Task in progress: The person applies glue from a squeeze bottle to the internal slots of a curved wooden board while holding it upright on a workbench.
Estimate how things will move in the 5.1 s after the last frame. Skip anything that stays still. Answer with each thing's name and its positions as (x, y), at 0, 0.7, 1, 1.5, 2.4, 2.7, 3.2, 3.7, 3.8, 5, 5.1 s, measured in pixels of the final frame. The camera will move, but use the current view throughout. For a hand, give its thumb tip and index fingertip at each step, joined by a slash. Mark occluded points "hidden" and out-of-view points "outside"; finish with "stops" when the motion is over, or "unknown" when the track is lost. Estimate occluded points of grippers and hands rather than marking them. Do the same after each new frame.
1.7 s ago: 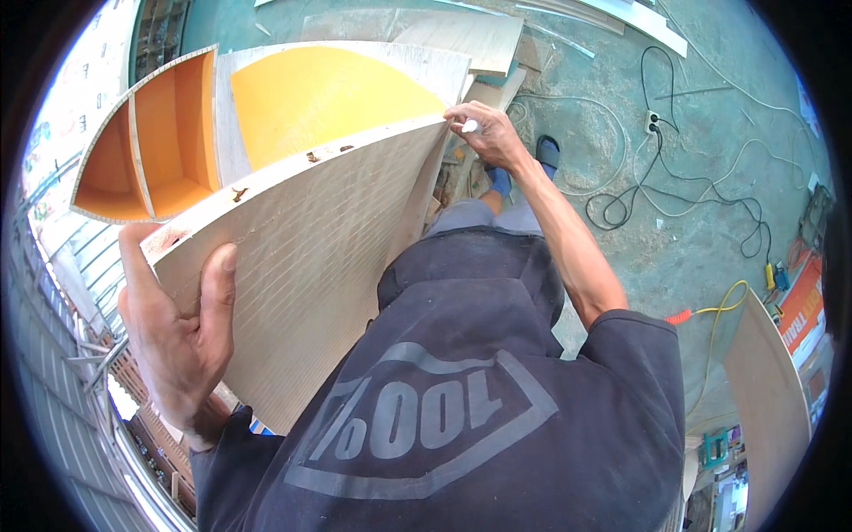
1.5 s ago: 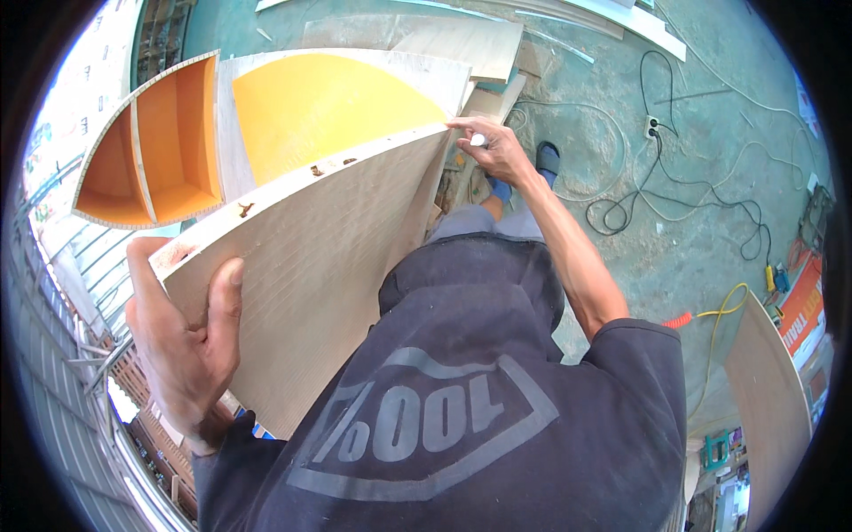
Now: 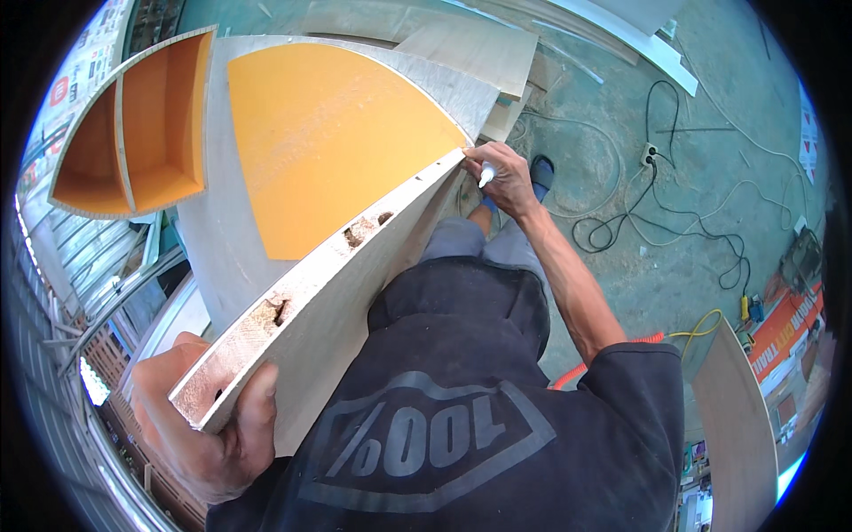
small white glue bottle: (489, 172) (488, 172) (486, 173) (487, 169) (486, 168) (488, 167) (496, 165) (482, 192) (472, 193) stops
left hand: (275, 371)/(203, 348) (279, 374)/(209, 353) (269, 364)/(206, 349) (277, 354)/(204, 341) (268, 342)/(199, 323) (263, 339)/(197, 317) (259, 338)/(196, 315) (259, 344)/(193, 317) (258, 344)/(192, 317) (251, 344)/(186, 319) (250, 344)/(183, 317)
right hand: (465, 165)/(466, 153) (467, 166)/(468, 157) (467, 164)/(468, 156) (469, 163)/(469, 154) (464, 167)/(468, 152) (469, 165)/(468, 152) (479, 159)/(478, 153) (479, 205)/(478, 189) (472, 207)/(472, 188) (464, 202)/(473, 198) (465, 204)/(473, 199)

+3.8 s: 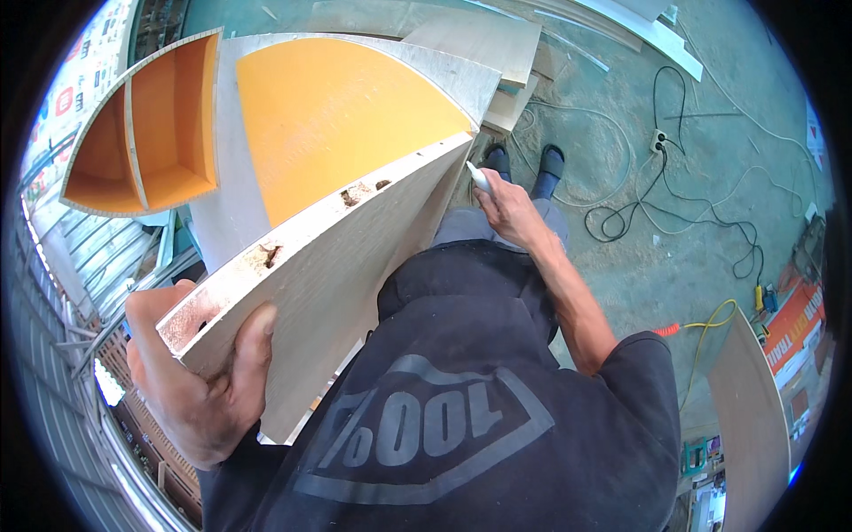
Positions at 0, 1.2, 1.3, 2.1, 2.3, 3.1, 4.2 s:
curved slotted wooden board: (329, 266) (325, 263) (326, 264) (326, 260) (323, 265) (321, 261) (373, 301)
small white glue bottle: (479, 178) (473, 173) (473, 175) (474, 172) (473, 173) (504, 149) (524, 142)
left hand: (262, 316)/(197, 288) (255, 315)/(191, 289) (254, 315)/(189, 288) (251, 306)/(190, 282) (247, 311)/(185, 288) (249, 311)/(189, 288) (257, 324)/(232, 327)
right hand: (480, 192)/(479, 173) (472, 186)/(481, 183) (473, 188)/(481, 184) (471, 185)/(478, 181) (471, 184)/(476, 178) (485, 155)/(478, 139) (496, 146)/(490, 138)

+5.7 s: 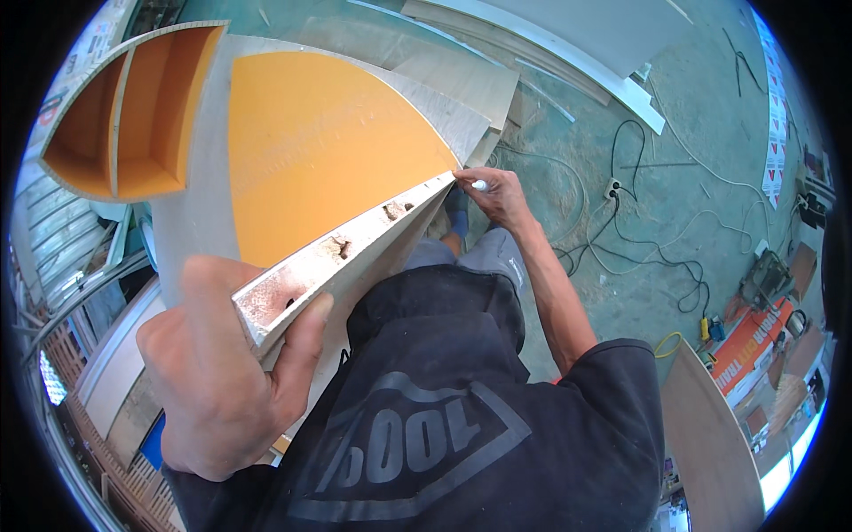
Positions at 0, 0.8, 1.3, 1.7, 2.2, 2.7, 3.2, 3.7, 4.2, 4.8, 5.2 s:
curved slotted wooden board: (353, 266) (352, 286) (349, 347) (306, 317) (285, 338) (276, 327) (294, 312) (295, 325) (293, 329) (291, 319) (286, 319)
small white glue bottle: (481, 185) (504, 123) (398, 140) (450, 114) (483, 72) hidden hidden hidden hidden hidden hidden
left hand: (302, 312)/(258, 284) (308, 307)/(269, 280) (337, 290)/(277, 239) (278, 361)/(206, 375) (268, 344)/(216, 359) (250, 338)/(199, 357) (273, 321)/(189, 298) (277, 336)/(176, 301) (272, 323)/(216, 311) (274, 330)/(219, 318) (276, 332)/(221, 320)
right hand: (464, 185)/(458, 174) (478, 126)/(461, 114) (366, 132)/(347, 126) (398, 113)/(374, 113) (409, 105)/(393, 81) (422, 99)/(422, 71) (447, 66)/(418, 60) (450, 100)/(422, 33) (426, 124)/(407, 34) (425, 85)/(423, 25) (429, 87)/(427, 29)

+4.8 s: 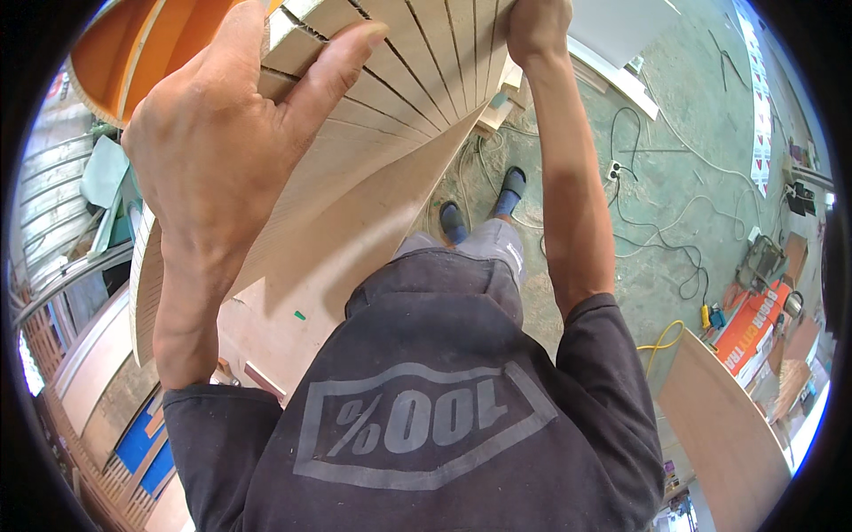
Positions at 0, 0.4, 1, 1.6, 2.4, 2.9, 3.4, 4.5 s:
curved slotted wooden board: (333, 146) (328, 143) (321, 148) (340, 128) (334, 138) (337, 136) (336, 138) (304, 152)
small white glue bottle: hidden hidden hidden (502, 132) (482, 134) (487, 133) (487, 142) (436, 160)
left hand: (358, 54)/(275, 50) (362, 53)/(278, 52) (363, 49)/(277, 51) (343, 53)/(271, 37) (338, 50)/(264, 22) (338, 51)/(268, 12) (340, 46)/(272, 10) (346, 45)/(259, 3)
right hand: outside outside outside (492, 133)/(500, 125) (477, 141)/(485, 136) (481, 137)/(488, 134) (480, 147)/(484, 138) (435, 171)/(431, 152)

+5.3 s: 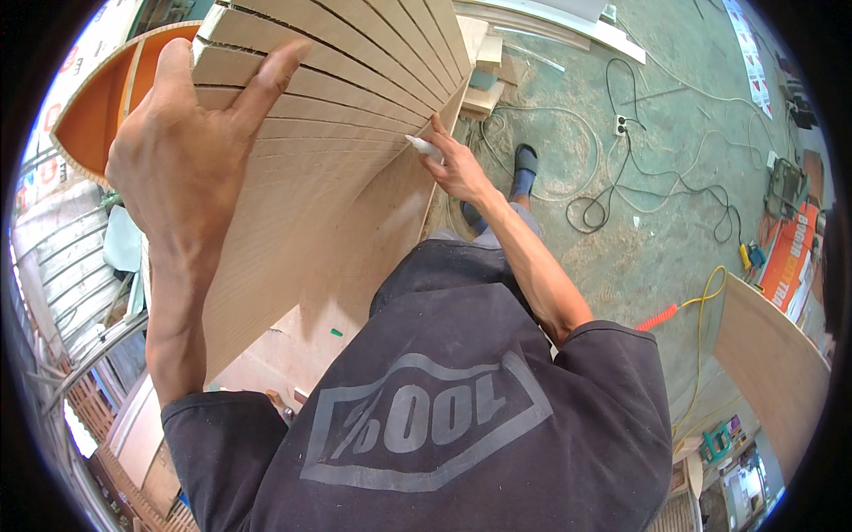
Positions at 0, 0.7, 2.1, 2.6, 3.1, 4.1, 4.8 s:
curved slotted wooden board: (293, 166) (287, 164) (285, 162) (284, 161) (284, 161) (295, 146) (293, 147)
small white glue bottle: (426, 148) (458, 141) (454, 143) (454, 143) (451, 133) (463, 154) (451, 149)
left hand: (285, 67)/(203, 48) (289, 68)/(201, 48) (288, 68)/(199, 47) (285, 74)/(202, 48) (284, 72)/(199, 48) (296, 68)/(210, 62) (297, 66)/(204, 76)
right hand: (425, 160)/(421, 143) (456, 153)/(460, 138) (448, 153)/(455, 141) (448, 151)/(455, 139) (444, 142)/(453, 136) (457, 160)/(462, 147) (441, 156)/(437, 142)

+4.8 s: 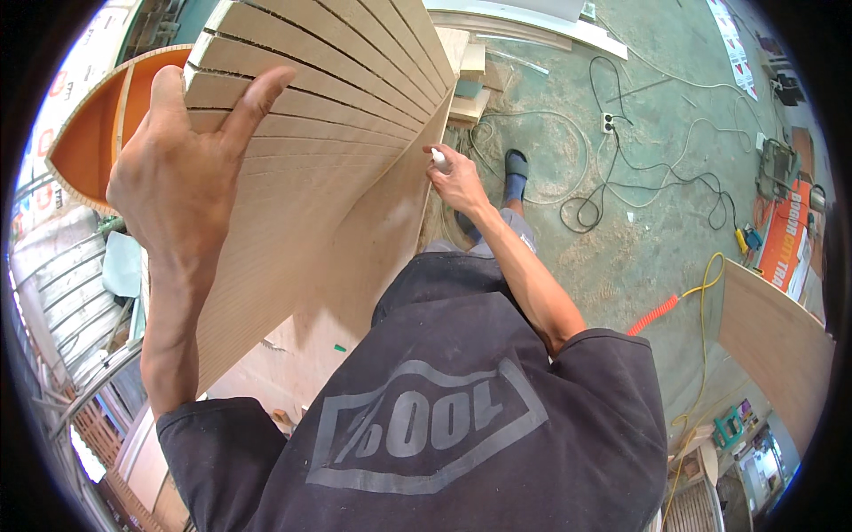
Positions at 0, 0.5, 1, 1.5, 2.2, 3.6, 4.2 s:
curved slotted wooden board: (286, 166) (285, 171) (274, 188) (289, 180) (278, 176) (261, 225) (251, 250)
small white glue bottle: (441, 160) (445, 169) (427, 194) (375, 239) (529, 151) hidden hidden
left hand: (285, 87)/(197, 101) (286, 84)/(197, 98) (293, 86)/(201, 90) (291, 81)/(198, 84) (286, 82)/(197, 86) (226, 167)/(171, 198) (242, 161)/(171, 203)
right hand: (431, 168)/(427, 154) (436, 177)/(432, 164) (423, 201)/(410, 186) (380, 240)/(362, 210) (522, 142)/(523, 129) outside outside

